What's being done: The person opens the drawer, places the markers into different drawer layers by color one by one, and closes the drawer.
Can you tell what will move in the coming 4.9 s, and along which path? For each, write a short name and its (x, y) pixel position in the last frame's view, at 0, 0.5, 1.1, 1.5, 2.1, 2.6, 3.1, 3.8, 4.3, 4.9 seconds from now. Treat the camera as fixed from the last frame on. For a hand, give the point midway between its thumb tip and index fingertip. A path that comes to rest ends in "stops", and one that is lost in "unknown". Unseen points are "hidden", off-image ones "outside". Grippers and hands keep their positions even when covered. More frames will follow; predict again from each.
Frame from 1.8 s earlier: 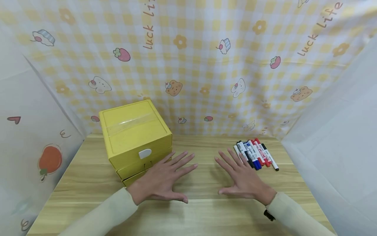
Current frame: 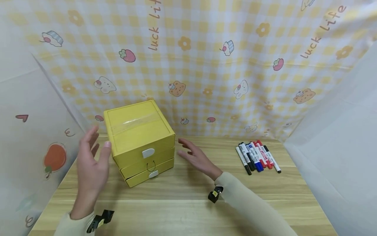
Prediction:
yellow drawer cabinet: (141, 141) (141, 141) (141, 141) (141, 141) (144, 142) (149, 143) (155, 143) (166, 143) (173, 142) (179, 139)
yellow drawer with white handle: (146, 153) (146, 153) (146, 153) (147, 153) (150, 154) (155, 155) (161, 155) (169, 155) (175, 155) (180, 153)
left hand: (98, 134) (103, 137) (107, 136) (106, 137) (110, 138) (116, 138) (123, 138) (135, 135) (143, 133) (151, 128)
right hand: (176, 145) (170, 147) (169, 149) (170, 148) (172, 150) (176, 152) (182, 153) (190, 156) (196, 157) (201, 157)

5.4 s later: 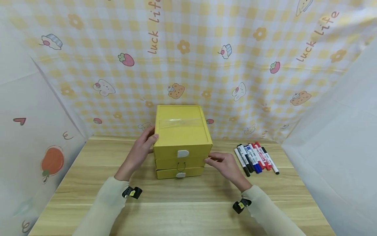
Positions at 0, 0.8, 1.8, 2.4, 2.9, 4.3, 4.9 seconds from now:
yellow drawer cabinet: (182, 141) (187, 139) stops
yellow drawer with white handle: (183, 153) (188, 152) stops
left hand: (154, 129) (160, 128) (163, 126) (162, 133) (161, 136) (160, 140) (160, 140)
right hand: (204, 159) (208, 158) (211, 158) (217, 155) (211, 155) (194, 153) (194, 155)

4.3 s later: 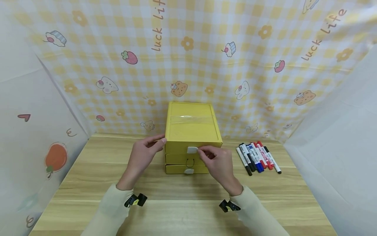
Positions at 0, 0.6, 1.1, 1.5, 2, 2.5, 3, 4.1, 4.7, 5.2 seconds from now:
yellow drawer with white handle: (193, 149) (193, 151) (193, 153) (193, 156) (193, 160) (194, 164) (194, 166) stops
right hand: (196, 151) (196, 153) (197, 158) (197, 163) (198, 170) (198, 180) (199, 188) (208, 187) (230, 151) (239, 145)

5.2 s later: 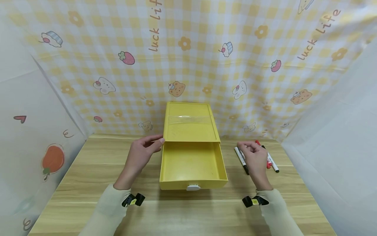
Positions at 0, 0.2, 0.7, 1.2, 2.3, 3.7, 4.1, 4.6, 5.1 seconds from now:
blue-capped marker: (251, 156) (251, 156) (251, 156) (251, 156) (251, 156) (252, 155) (252, 153) (251, 149) (248, 146)
slim black-capped marker: (242, 161) (242, 161) (242, 161) (242, 161) (242, 161) (230, 163) stops
right hand: (237, 144) (239, 145) (242, 152) (247, 158) (254, 164) (255, 162) (254, 160) (253, 158) (251, 155)

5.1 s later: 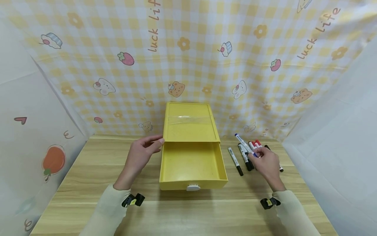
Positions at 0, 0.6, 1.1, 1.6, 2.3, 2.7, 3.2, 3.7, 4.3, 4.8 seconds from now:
blue-capped marker: (247, 146) (242, 144) (237, 142) (226, 143) (207, 148) (198, 148) (191, 153) (186, 159) (184, 166) (182, 167)
right hand: (251, 155) (247, 154) (243, 150) (233, 149) (214, 150) (206, 150) (198, 155) (195, 163) (193, 172) (190, 172)

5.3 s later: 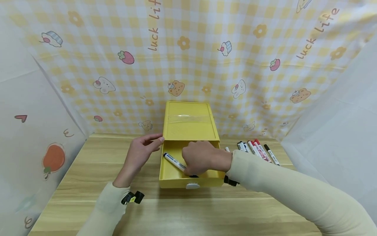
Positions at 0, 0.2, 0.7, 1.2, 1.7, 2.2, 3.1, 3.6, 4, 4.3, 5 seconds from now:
right hand: (188, 170) (188, 170) (197, 164) (216, 151) (232, 149) (245, 151) (254, 160) (253, 162) (253, 163) (253, 163) (251, 157)

